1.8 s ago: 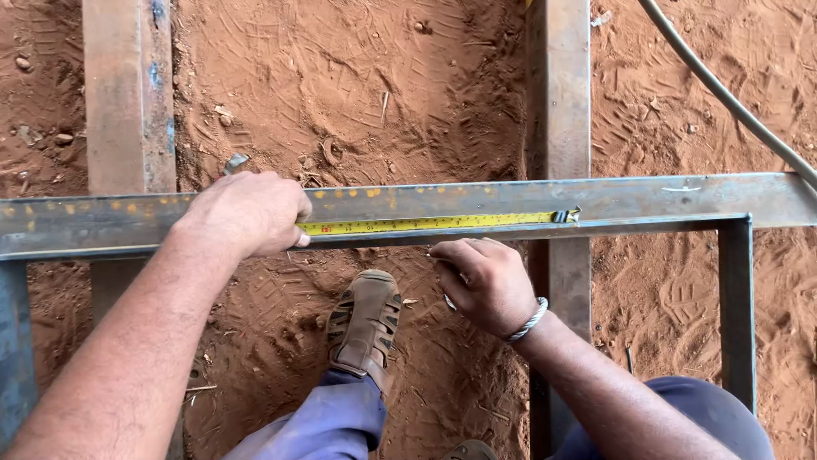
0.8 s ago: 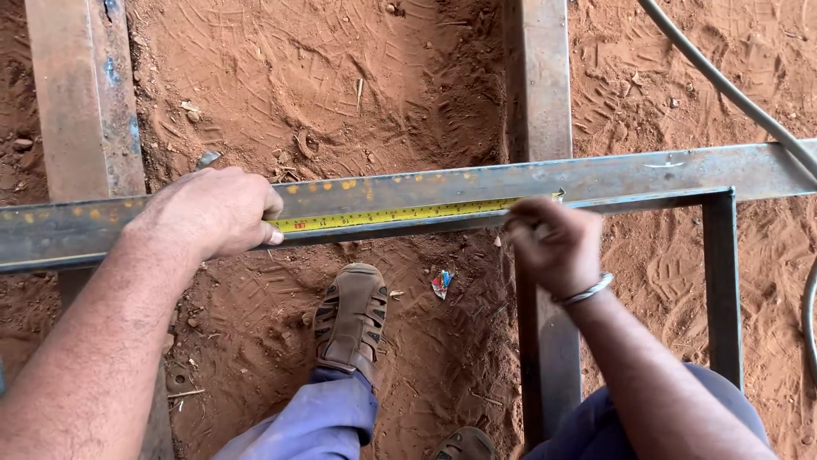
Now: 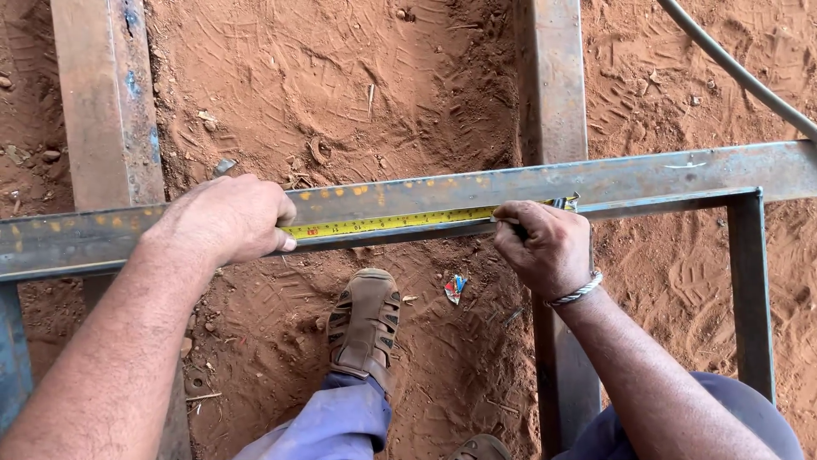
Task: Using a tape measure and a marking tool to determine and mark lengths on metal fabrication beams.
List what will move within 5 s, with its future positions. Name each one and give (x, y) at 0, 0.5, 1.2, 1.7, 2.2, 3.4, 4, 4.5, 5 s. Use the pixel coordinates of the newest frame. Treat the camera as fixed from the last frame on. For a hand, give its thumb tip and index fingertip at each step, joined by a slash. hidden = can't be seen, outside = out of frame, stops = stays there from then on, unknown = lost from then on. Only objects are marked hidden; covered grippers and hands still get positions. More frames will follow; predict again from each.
blue tape measure with yellow blade: (387, 222) (388, 223) (388, 222) (389, 222) (390, 222) (388, 222) (409, 173) (145, 261) (366, 312)
white chalk marking stick: (497, 220) (499, 219) (496, 227) (498, 224) (498, 225) (500, 229) (547, 228) (425, 192) (601, 168)
left hand: (293, 250)/(283, 238) (292, 252)/(283, 237) (292, 250)/(283, 234) (292, 253)/(284, 238) (294, 250)/(284, 236) (294, 249)/(284, 235) (285, 239)/(278, 226) (97, 446)/(83, 450) (205, 453)/(226, 412)
right hand: (501, 221)/(504, 211) (504, 222)/(505, 212) (504, 227)/(502, 223) (502, 225)/(504, 218) (504, 227)/(505, 219) (508, 230)/(506, 223) (563, 234)/(556, 216) (428, 133)/(431, 159) (575, 187)/(574, 190)

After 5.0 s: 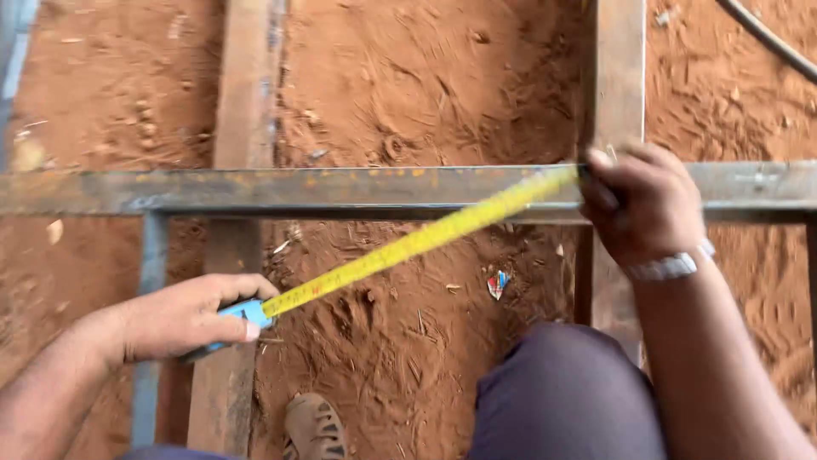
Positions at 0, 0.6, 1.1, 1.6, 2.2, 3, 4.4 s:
blue tape measure with yellow blade: (389, 256) (484, 325) (385, 206) (331, 199) (325, 209) (333, 203) (331, 203)
left hand: (254, 343)/(274, 325) (292, 297)/(300, 280) (287, 222)/(294, 194) (247, 200)/(244, 193) (218, 218)/(212, 210) (227, 212)/(214, 212) (231, 213)/(230, 206)
right hand: (585, 171)/(586, 175) (728, 417)/(722, 412) (581, 211)/(590, 218) (516, 195)/(519, 195) stops

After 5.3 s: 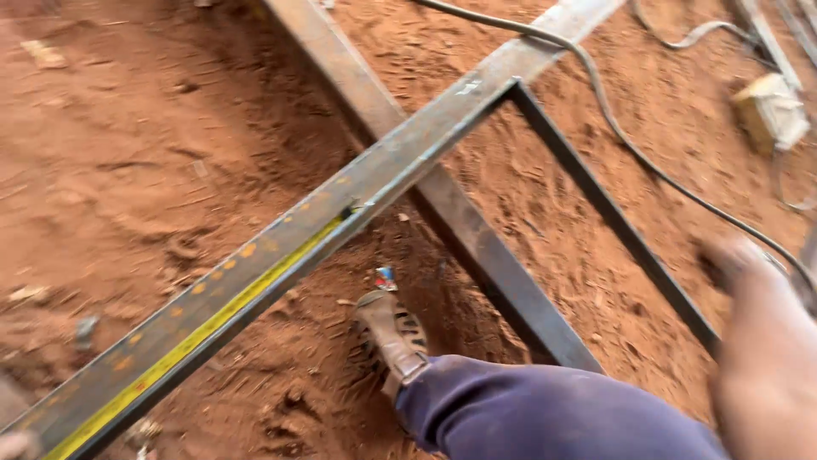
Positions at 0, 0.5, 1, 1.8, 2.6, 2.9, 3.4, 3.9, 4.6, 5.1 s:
blue tape measure with yellow blade: (185, 356) (186, 357) (174, 364) (186, 351) (183, 356) (182, 357) (182, 358) (177, 358) (200, 330) (189, 339)
white chalk marking stick: hidden hidden hidden hidden hidden hidden hidden hidden (350, 168) (242, 326)
right hand: (702, 222)/(702, 219) (354, 179)/(347, 169) (350, 215)/(349, 209) (350, 201)/(358, 202) (353, 206)/(355, 206) (353, 205)/(355, 205) (351, 204)/(354, 204) (351, 200)/(352, 198) (356, 174)/(349, 172) (249, 326)/(245, 313)

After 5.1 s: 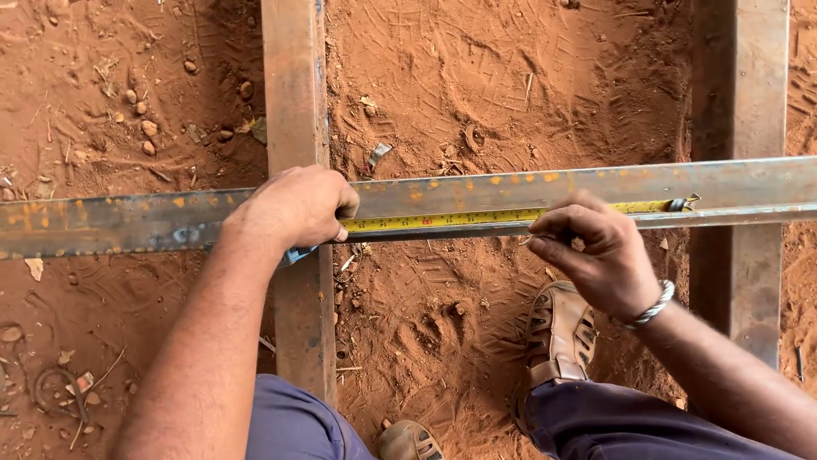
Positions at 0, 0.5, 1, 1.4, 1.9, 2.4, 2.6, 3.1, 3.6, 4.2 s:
white chalk marking stick: (526, 240) (507, 223) (500, 225) (496, 227) (494, 227) (494, 222) (493, 223) (497, 232) (616, 196) (610, 198)
right hand: (532, 244)/(536, 232) (505, 225)/(505, 219) (497, 228)/(498, 221) (498, 231)/(501, 225) (497, 233)/(499, 226) (495, 225)/(498, 219) (495, 227)/(498, 221) (502, 232)/(505, 233) (609, 200)/(619, 189) (607, 198)/(618, 198)

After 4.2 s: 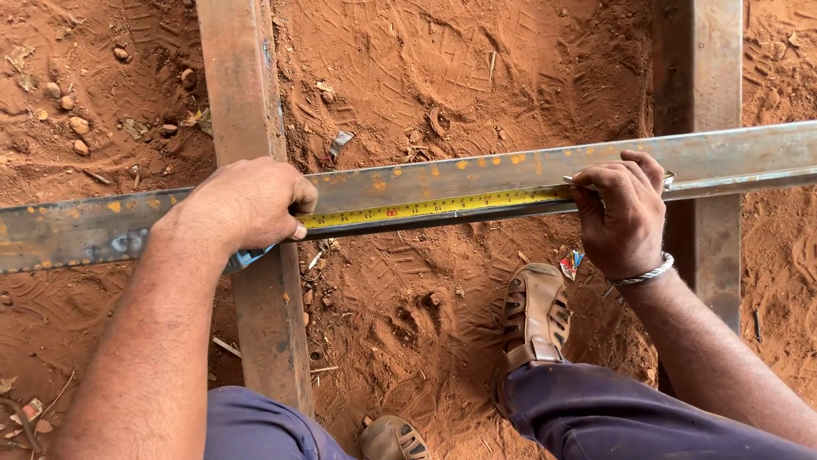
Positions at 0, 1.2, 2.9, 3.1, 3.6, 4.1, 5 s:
blue tape measure with yellow blade: (440, 206) (421, 208) (490, 251) (375, 207) (313, 226) (318, 224) (325, 222)
white chalk marking stick: (574, 180) (463, 215) hidden (571, 123) (444, 183) stops
left hand: (303, 239)/(302, 225) (302, 240)/(305, 228) (347, 352)/(359, 310) (269, 280)/(238, 259) (247, 248)/(241, 225) (257, 244)/(241, 237) (254, 250)/(233, 247)
right hand: (572, 180)/(583, 180) (465, 219)/(465, 209) (650, 88)/(651, 83) (583, 130)/(580, 129) (446, 190)/(441, 181) (441, 195)/(440, 182) (441, 195)/(439, 183)

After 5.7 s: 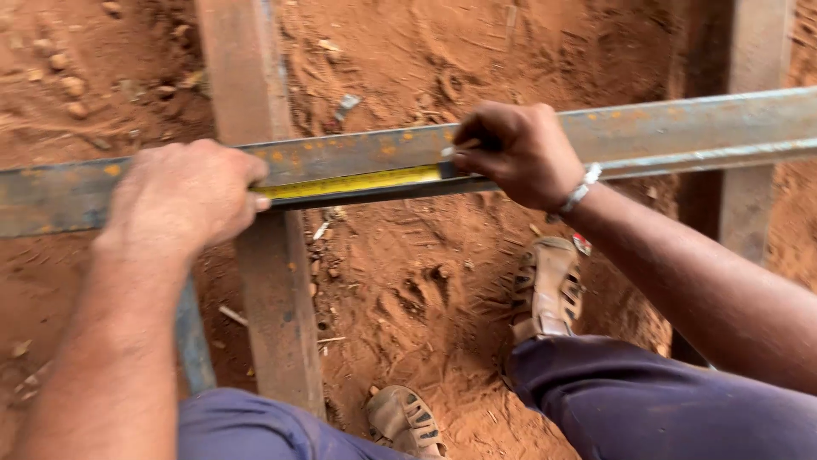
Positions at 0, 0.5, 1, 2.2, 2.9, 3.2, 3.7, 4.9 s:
blue tape measure with yellow blade: (334, 185) (340, 181) (316, 184) stops
white chalk marking stick: (456, 148) (421, 165) (383, 183) (386, 189) (383, 182) (385, 189) (383, 192) (378, 185)
left hand: (255, 209)/(249, 191) (240, 192)/(241, 196) (244, 197)/(254, 186) (254, 197)/(255, 185) (251, 194)/(251, 178) stops
right hand: (458, 152)/(461, 140) (438, 161)/(448, 156) (385, 186)/(392, 180) (392, 189)/(397, 185) (387, 173)/(389, 176) (389, 181)/(395, 182) (388, 185)/(392, 187) (384, 184)/(387, 181)

